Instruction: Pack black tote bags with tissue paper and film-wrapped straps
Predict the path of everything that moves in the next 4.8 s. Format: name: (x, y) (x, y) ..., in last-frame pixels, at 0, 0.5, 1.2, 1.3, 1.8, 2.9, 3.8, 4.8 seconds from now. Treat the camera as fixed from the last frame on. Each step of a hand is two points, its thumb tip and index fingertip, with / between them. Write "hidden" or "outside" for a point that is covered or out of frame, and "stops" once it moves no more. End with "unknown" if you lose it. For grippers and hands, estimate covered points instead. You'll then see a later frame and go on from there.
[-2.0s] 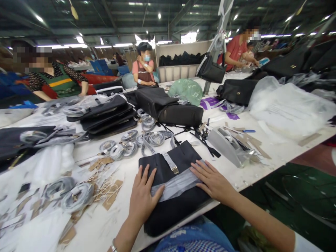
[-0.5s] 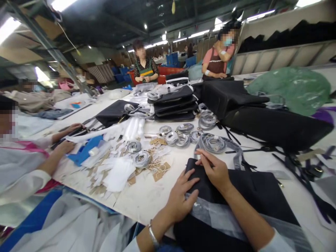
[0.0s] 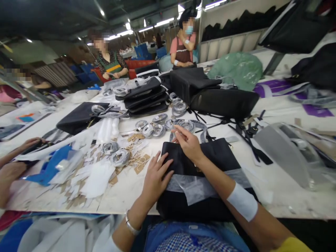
translucent tissue paper strip: (202, 187) (197, 193) (212, 194) (216, 194) (226, 185) (196, 179) (203, 177) (203, 179)
left hand: (171, 170)/(173, 160) (175, 179)/(185, 172) (207, 193)/(211, 188) (211, 193)/(211, 190) (222, 183)/(221, 182) (235, 172)/(237, 177) (201, 164)/(199, 166) (198, 185)/(200, 173)
right hand: (177, 132)/(173, 126) (222, 201)/(211, 184) (231, 208)/(223, 200) (249, 210)/(239, 201) (274, 224)/(280, 212) (203, 187)/(196, 180) (206, 177)/(199, 168) (210, 179)/(203, 170)

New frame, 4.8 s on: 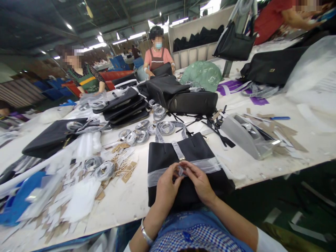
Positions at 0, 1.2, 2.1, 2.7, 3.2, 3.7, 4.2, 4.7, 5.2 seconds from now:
left hand: (181, 177)/(180, 166) (179, 173)/(181, 168) (178, 173)/(179, 167) (178, 174)/(180, 168) (177, 174)/(180, 167) (177, 174)/(178, 166) (177, 176)/(177, 168) (177, 173)/(174, 163) (173, 173)/(173, 166)
right hand: (187, 168)/(182, 163) (188, 168)/(183, 162) (205, 161)/(206, 164) (210, 168)/(208, 167) (211, 166)/(218, 167) (219, 170)/(220, 175) (216, 166)/(217, 168) (224, 165)/(225, 153) (220, 163)/(221, 155)

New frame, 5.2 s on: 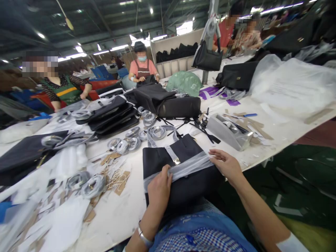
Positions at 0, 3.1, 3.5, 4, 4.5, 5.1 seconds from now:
piece of clear tape: hidden hidden (249, 148) (163, 171) (158, 173) (159, 173)
left hand: (169, 175)/(168, 168) (167, 174)/(166, 175) (166, 174)/(167, 177) (163, 176)/(167, 174) (161, 176)/(163, 175) (159, 175)/(163, 175)

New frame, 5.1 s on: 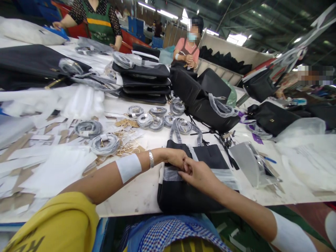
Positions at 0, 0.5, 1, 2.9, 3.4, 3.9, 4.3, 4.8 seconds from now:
translucent tissue paper strip: (192, 175) (193, 175) (193, 175) (215, 174) (200, 176) stops
brown hang tag with string: hidden hidden hidden hidden hidden (141, 151) (140, 152) (186, 118)
left hand: (182, 172)/(187, 174) (183, 172)/(188, 174) (189, 175)/(189, 174) unknown
right hand: (182, 173)/(185, 171) (180, 172)/(184, 162) (190, 172)/(195, 171) unknown

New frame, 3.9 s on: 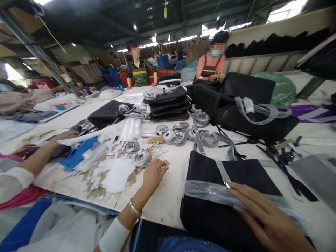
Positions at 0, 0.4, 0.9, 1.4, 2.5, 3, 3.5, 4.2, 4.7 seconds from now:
brown hang tag with string: (165, 165) (163, 165) (186, 136) (209, 147) (207, 147) (214, 150) (205, 144) (201, 146) (199, 145)
left hand: (167, 168)/(167, 167) (167, 158)/(166, 160) (190, 130)/(185, 124) (198, 134)/(197, 126) (206, 151)/(207, 148) (195, 143)/(197, 142) (201, 146)/(200, 136) (200, 147)/(203, 139) (197, 148)/(204, 141)
right hand: (241, 209)/(230, 190) (229, 191)/(217, 181) (188, 141)/(184, 134) (221, 129)/(214, 138) (205, 146)/(207, 152) (212, 147)/(207, 147) (207, 145)/(204, 147) (202, 149)/(199, 151) (199, 146)/(197, 149)

